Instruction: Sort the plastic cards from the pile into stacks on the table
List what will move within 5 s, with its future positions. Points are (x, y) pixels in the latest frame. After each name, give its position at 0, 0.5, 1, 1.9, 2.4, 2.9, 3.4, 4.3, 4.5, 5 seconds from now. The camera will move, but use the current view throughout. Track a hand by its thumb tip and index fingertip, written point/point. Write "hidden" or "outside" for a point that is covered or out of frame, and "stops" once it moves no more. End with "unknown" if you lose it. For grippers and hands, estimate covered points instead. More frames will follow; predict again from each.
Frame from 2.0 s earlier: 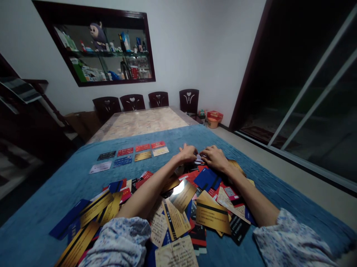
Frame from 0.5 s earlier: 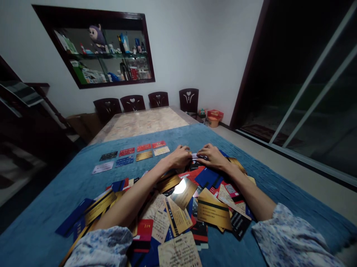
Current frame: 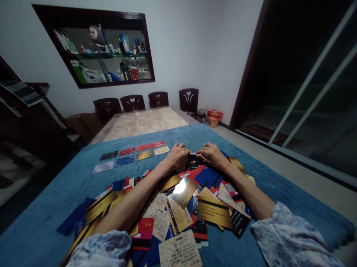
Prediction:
pale lavender plastic card: (193, 154) (192, 153) (192, 152) (185, 154) (181, 156) (180, 156) (181, 156) (175, 159) (169, 160) (152, 165)
left hand: (186, 156)/(188, 158) (182, 152)/(187, 151) (182, 152)/(187, 151) (175, 153)/(181, 151) (173, 154)/(178, 152) (171, 154)/(176, 152) (172, 164)/(175, 151) (168, 168)/(169, 157) (161, 169)/(163, 159) (143, 174)/(146, 163)
right hand: (197, 155)/(195, 155) (200, 154)/(197, 155) (200, 154)/(197, 153) (192, 156)/(187, 146) (190, 158)/(187, 151) (184, 158)/(183, 150) (189, 157)/(185, 149) (184, 162)/(180, 154) (179, 163)/(174, 156) (161, 169)/(157, 161)

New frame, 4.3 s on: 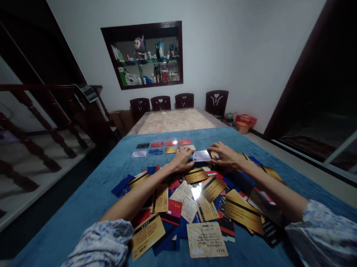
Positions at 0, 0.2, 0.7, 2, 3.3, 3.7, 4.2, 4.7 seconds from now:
pale lavender plastic card: (201, 156) (195, 156) (178, 158) (147, 157) (139, 154) stops
left hand: (193, 163)/(195, 154) (188, 163)/(189, 154) (170, 164)/(174, 155) (140, 163)/(145, 155) (133, 160)/(137, 155) stops
right hand: (210, 160)/(206, 153) (204, 161)/(200, 154) (187, 163)/(184, 155) (155, 162)/(156, 156) (146, 159)/(147, 154) (146, 158)/(147, 154) (146, 157)/(146, 155) (149, 156)/(149, 154)

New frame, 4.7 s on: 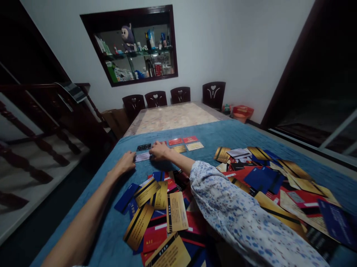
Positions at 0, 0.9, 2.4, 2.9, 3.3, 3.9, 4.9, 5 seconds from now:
gold plastic card: (223, 154) (223, 154) (223, 155) (221, 154) (218, 154) (217, 154) (215, 151) (215, 151)
left hand: (133, 164)/(137, 159) (147, 161)/(150, 158) (221, 159)/(219, 157) (220, 158)/(217, 160) (218, 162)/(213, 161) (215, 160)/(212, 163) (207, 151)/(207, 157) (206, 150)/(207, 157)
right hand: (153, 159)/(151, 156) (181, 153)/(179, 154) (225, 149)/(220, 149) (223, 151)/(219, 152) (224, 155)/(219, 155) (223, 157)/(219, 155) (222, 150)/(218, 150) (222, 150)/(218, 149)

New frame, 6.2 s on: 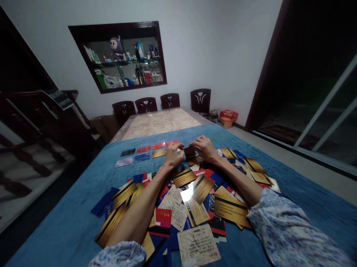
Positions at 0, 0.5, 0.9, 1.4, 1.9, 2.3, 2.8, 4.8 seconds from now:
gold plastic card: (190, 151) (188, 150) (186, 152) (180, 155) (176, 156) (174, 156) (169, 153) (158, 152)
left hand: (181, 151)/(185, 149) (182, 152)/(189, 145) (177, 154)/(186, 143) (171, 159)/(178, 151) unknown
right hand: (192, 147)/(189, 147) (192, 150)/(187, 147) (190, 153)/(186, 151) (190, 156)/(183, 151) (185, 157)/(179, 152) (184, 158)/(178, 151) (179, 156)/(175, 151) (165, 155)/(164, 152)

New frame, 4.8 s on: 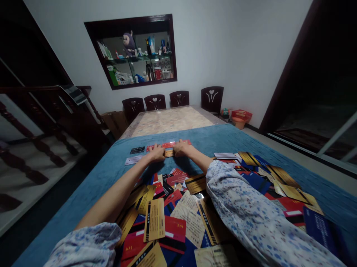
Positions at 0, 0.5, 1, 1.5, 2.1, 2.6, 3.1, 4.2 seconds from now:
left hand: (163, 159)/(164, 157) (162, 158)/(164, 157) (162, 158)/(164, 155) (163, 158)/(166, 154) (180, 157)/(185, 153) (210, 159)/(212, 156) (219, 158)/(220, 159) (214, 154)/(219, 156)

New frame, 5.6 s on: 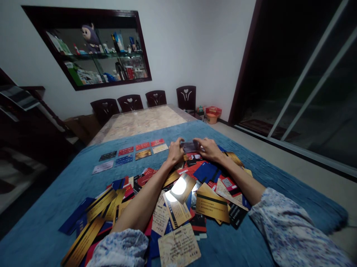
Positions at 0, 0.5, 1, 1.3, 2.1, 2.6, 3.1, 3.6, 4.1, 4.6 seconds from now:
pale lavender plastic card: (190, 147) (192, 147) (192, 147) (193, 145) (189, 150) (181, 154) (170, 156) (159, 160) (146, 163) (135, 167)
left hand: (181, 148)/(184, 142) (184, 153)/(186, 145) (184, 153)/(186, 148) (184, 152)/(186, 148) (181, 157)/(181, 153) (174, 160)/(174, 156) (162, 164)/(163, 158) (151, 168)/(153, 161) (139, 172)/(142, 164) (126, 175)/(128, 168)
right hand: (198, 150)/(192, 141) (199, 151)/(195, 140) (200, 151)/(196, 142) (200, 150)/(196, 142) (196, 155)/(193, 148) (189, 158)/(186, 152) (177, 161)/(175, 156) (167, 164)/(166, 159) (155, 167)/(154, 161) (143, 171)/(143, 164)

